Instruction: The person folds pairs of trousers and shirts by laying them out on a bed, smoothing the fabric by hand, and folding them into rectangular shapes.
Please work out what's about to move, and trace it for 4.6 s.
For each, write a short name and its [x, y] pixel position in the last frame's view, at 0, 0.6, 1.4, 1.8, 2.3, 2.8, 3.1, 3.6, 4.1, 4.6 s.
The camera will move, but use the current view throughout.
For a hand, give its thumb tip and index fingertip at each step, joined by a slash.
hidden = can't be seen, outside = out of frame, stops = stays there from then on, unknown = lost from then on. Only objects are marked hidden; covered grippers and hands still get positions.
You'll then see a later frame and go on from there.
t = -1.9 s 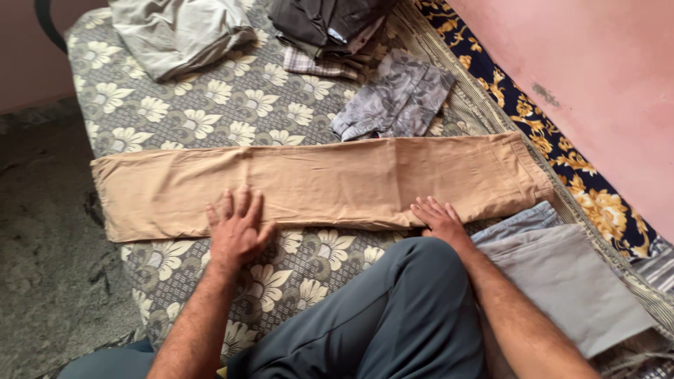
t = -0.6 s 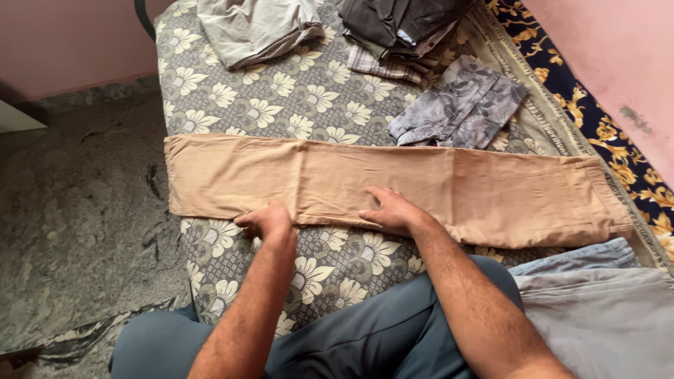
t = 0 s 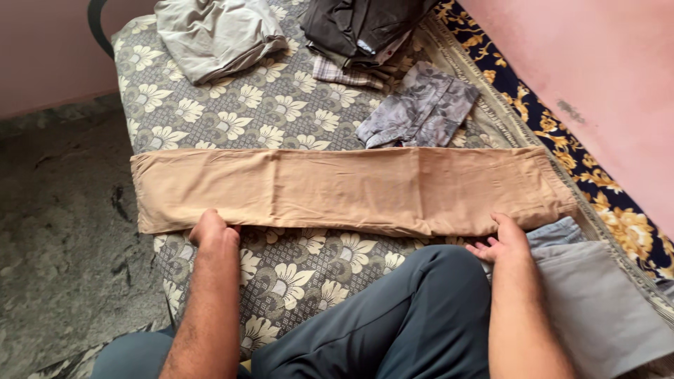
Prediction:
tan trousers: [353, 191] [354, 184] [367, 195] [352, 160] [354, 151] [356, 154] [356, 154] [356, 154] [356, 154] [349, 157]
left hand: [215, 210]/[208, 216] [181, 197]/[191, 201] [143, 191]/[132, 198] [158, 109]/[155, 116] [223, 115]/[221, 120] [247, 173]/[222, 157] [239, 179]/[209, 167] [234, 169]/[191, 165] [182, 159]/[159, 167] [162, 167]/[158, 168]
right hand: [494, 215]/[498, 230] [506, 198]/[499, 195] [575, 197]/[587, 191] [582, 135]/[601, 140] [496, 142]/[505, 141] [419, 169]/[431, 149] [354, 177]/[361, 152] [350, 170]/[365, 139] stops

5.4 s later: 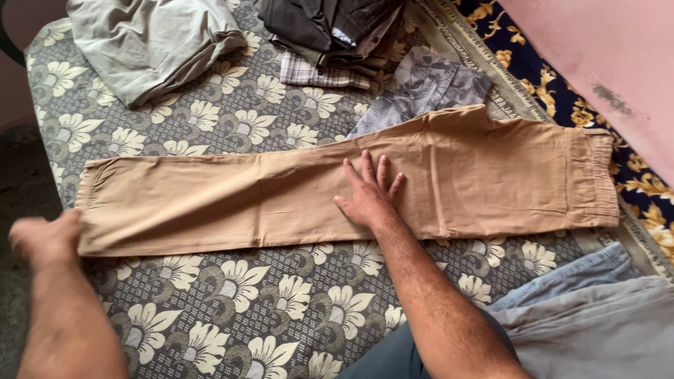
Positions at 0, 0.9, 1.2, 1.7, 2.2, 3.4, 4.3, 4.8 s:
left hand: [77, 214]/[43, 223] [115, 164]/[82, 151] [285, 186]/[259, 161] [291, 191]/[259, 165] [284, 191]/[256, 166] outside unknown
right hand: [336, 201]/[350, 159] [333, 203]/[350, 161] [334, 200]/[356, 158] [422, 136]/[458, 118] [447, 203]/[459, 176] [527, 339]/[563, 308] [522, 316]/[550, 285] [396, 211]/[399, 175]

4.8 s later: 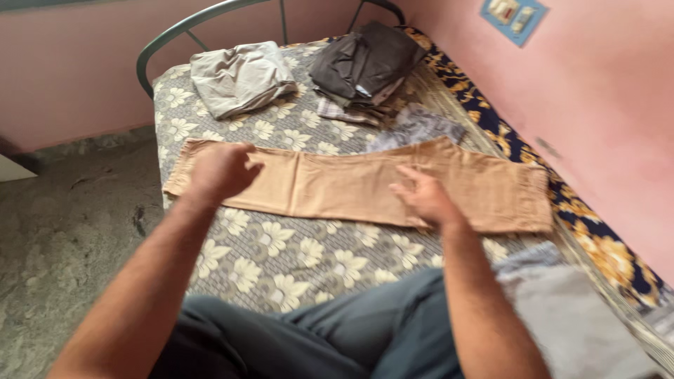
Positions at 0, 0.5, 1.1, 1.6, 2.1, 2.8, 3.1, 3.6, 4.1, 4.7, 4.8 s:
tan trousers: [363, 187] [363, 187] [364, 186] [376, 181] [407, 187] [428, 191] [429, 195] [427, 188] [396, 193] [366, 211] [368, 210]
left hand: [261, 166]/[255, 152] [210, 193]/[188, 185] [195, 180]/[184, 183] [237, 151]/[227, 140] [353, 172]/[361, 158] [372, 219]/[361, 191] [334, 190]/[317, 170] [315, 182]/[302, 183] [275, 183]/[267, 188] [241, 213]/[227, 214] [242, 210]/[227, 209]
right hand: [396, 192]/[401, 174] [325, 227]/[330, 201] [324, 225]/[331, 205] [330, 206]/[338, 194] [382, 156]/[362, 161] [423, 182]/[420, 174] [425, 193]/[427, 183] [403, 192]/[422, 175] [380, 194]/[385, 192] [359, 203]/[363, 202] [357, 201]/[364, 200]

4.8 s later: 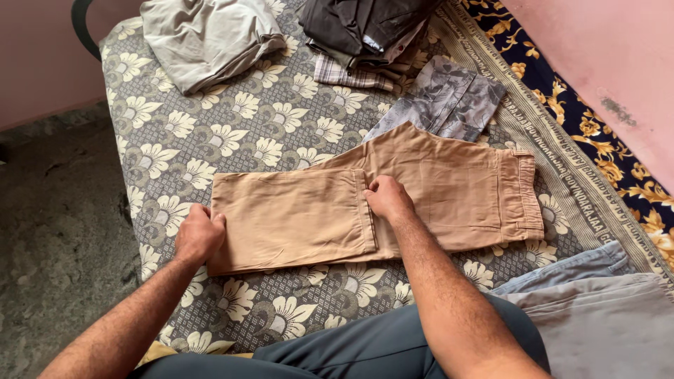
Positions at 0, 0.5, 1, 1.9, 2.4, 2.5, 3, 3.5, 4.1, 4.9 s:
left hand: [222, 216]/[205, 215] [289, 220]/[277, 187] [244, 202]/[223, 174] [394, 177]/[374, 133] [378, 179]/[391, 174] [377, 186]/[392, 179] [413, 184]/[422, 154] [406, 186]/[419, 168] [394, 192]/[381, 166] [360, 174]/[353, 162]
right hand: [364, 194]/[371, 191] [360, 195]/[372, 183] [358, 198]/[373, 184] [397, 183]/[393, 172] [434, 150]/[446, 152] [429, 151]/[445, 154] [423, 168]/[442, 155] [426, 173]/[438, 148] [419, 188]/[443, 152] [397, 193]/[412, 152]

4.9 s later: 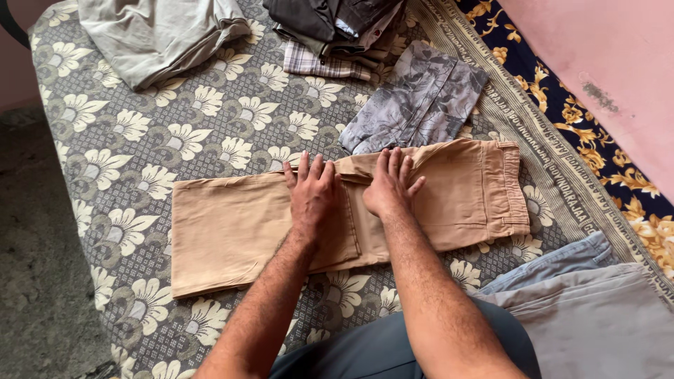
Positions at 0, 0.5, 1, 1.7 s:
left hand: [337, 174]/[329, 161] [320, 172]/[315, 172] [349, 194]/[334, 185] [334, 185]/[333, 177]
right hand: [377, 192]/[390, 148] [364, 172]/[397, 152] [364, 176]/[396, 150] [359, 163]/[385, 147]

